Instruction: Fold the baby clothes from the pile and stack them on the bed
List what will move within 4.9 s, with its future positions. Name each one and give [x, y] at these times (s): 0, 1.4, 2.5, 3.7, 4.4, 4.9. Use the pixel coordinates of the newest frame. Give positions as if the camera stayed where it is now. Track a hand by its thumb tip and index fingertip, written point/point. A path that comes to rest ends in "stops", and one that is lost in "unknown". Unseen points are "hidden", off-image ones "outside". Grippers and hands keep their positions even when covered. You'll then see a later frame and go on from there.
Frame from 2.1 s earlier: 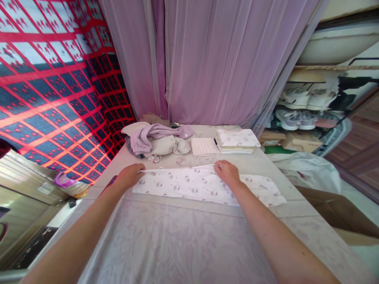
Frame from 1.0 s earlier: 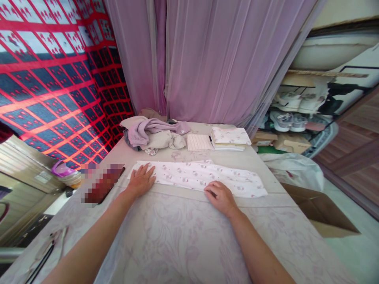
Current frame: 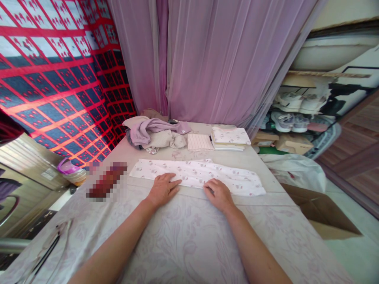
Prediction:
left hand: [178, 189]/[182, 182] [188, 186]/[191, 176] [196, 186]/[196, 185] [218, 200]/[223, 192] [207, 164]/[209, 165] [208, 161]/[208, 160]
right hand: [205, 188]/[202, 189] [211, 157]/[209, 156] [256, 178]/[261, 179] [243, 184]/[234, 180] [231, 183]/[231, 174] [232, 183]/[231, 174]

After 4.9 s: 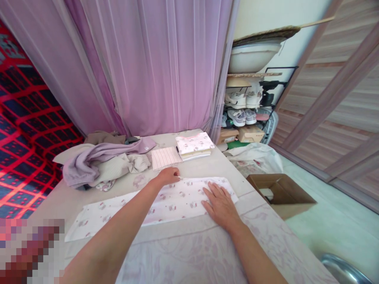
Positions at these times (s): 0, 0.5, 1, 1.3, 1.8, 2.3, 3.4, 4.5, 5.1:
left hand: [178, 179]/[178, 178] [177, 171]/[177, 174] [169, 178]/[170, 177] [163, 184]/[162, 184] [163, 186]/[166, 184] [170, 183]/[168, 188] [157, 183]/[155, 185] [183, 215]/[185, 197] [184, 218]/[185, 200]
right hand: [205, 200]/[203, 188] [207, 197]/[208, 185] [208, 196]/[208, 185] [208, 196]/[208, 185] [208, 196]/[208, 185] [208, 196]/[208, 185] [182, 209]/[180, 203] [179, 175]/[180, 175] [179, 180]/[176, 181]

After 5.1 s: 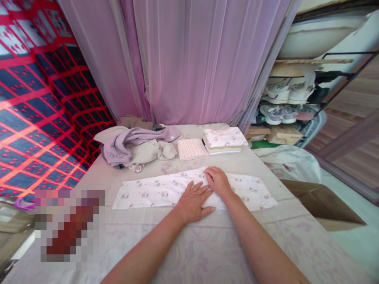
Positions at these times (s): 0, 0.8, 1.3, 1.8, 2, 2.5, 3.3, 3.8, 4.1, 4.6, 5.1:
left hand: [214, 211]/[213, 193] [126, 194]/[122, 193] [119, 182]/[119, 182] [126, 193]/[126, 181] [167, 199]/[172, 189] [174, 191]/[175, 184] [178, 193]/[177, 180] [207, 208]/[205, 191] [206, 208]/[203, 189] [188, 209]/[184, 192] [188, 211]/[188, 199]

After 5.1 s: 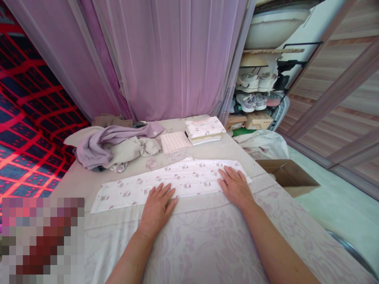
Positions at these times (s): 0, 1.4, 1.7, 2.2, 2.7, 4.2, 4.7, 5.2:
white printed baby pants: [179, 181] [174, 178] [170, 181] [171, 181] [167, 177] [184, 167] [181, 183] [179, 184]
left hand: [175, 201]/[175, 190] [185, 185]/[187, 183] [184, 181]/[183, 179] [177, 198]/[170, 177] [179, 190]/[164, 167] [107, 200]/[113, 195] [115, 183]/[117, 181] [109, 184]/[107, 187]
right hand: [221, 179]/[219, 171] [209, 177]/[208, 172] [188, 199]/[179, 188] [186, 161]/[185, 155] [190, 142]/[194, 134] [280, 122]/[278, 113] [240, 158]/[239, 152] [205, 183]/[203, 173]

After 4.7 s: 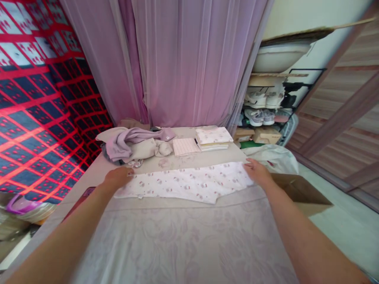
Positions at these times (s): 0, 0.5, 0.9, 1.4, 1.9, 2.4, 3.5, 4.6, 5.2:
left hand: [132, 176]/[133, 174] [127, 176]/[124, 178] [126, 178]/[121, 180] [124, 186]/[122, 186] [181, 191]/[185, 185] [210, 204]/[211, 204] [155, 190]/[155, 181] [203, 202]/[204, 200] [205, 194]/[208, 198]
right hand: [246, 164]/[245, 159] [212, 185]/[211, 176] [212, 184]/[212, 176] [212, 184]/[212, 176] [214, 178]/[211, 170] [220, 166]/[223, 167] [183, 187]/[182, 176] [223, 192]/[217, 191] [219, 190]/[214, 190]

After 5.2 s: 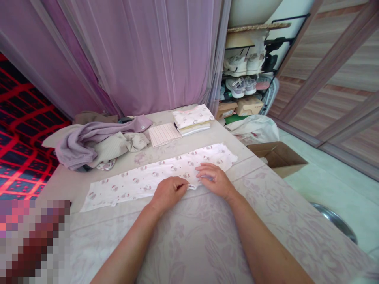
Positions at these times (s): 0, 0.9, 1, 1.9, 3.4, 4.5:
left hand: [187, 186]/[191, 189] [187, 188]/[188, 186] [185, 184]/[187, 181] [180, 176]/[179, 174] [174, 177]/[176, 176] [179, 183]/[179, 180]
right hand: [201, 178]/[196, 179] [202, 175]/[196, 175] [202, 175]/[197, 175] [193, 181]/[192, 184] [189, 186]/[186, 184] [206, 175]/[202, 175]

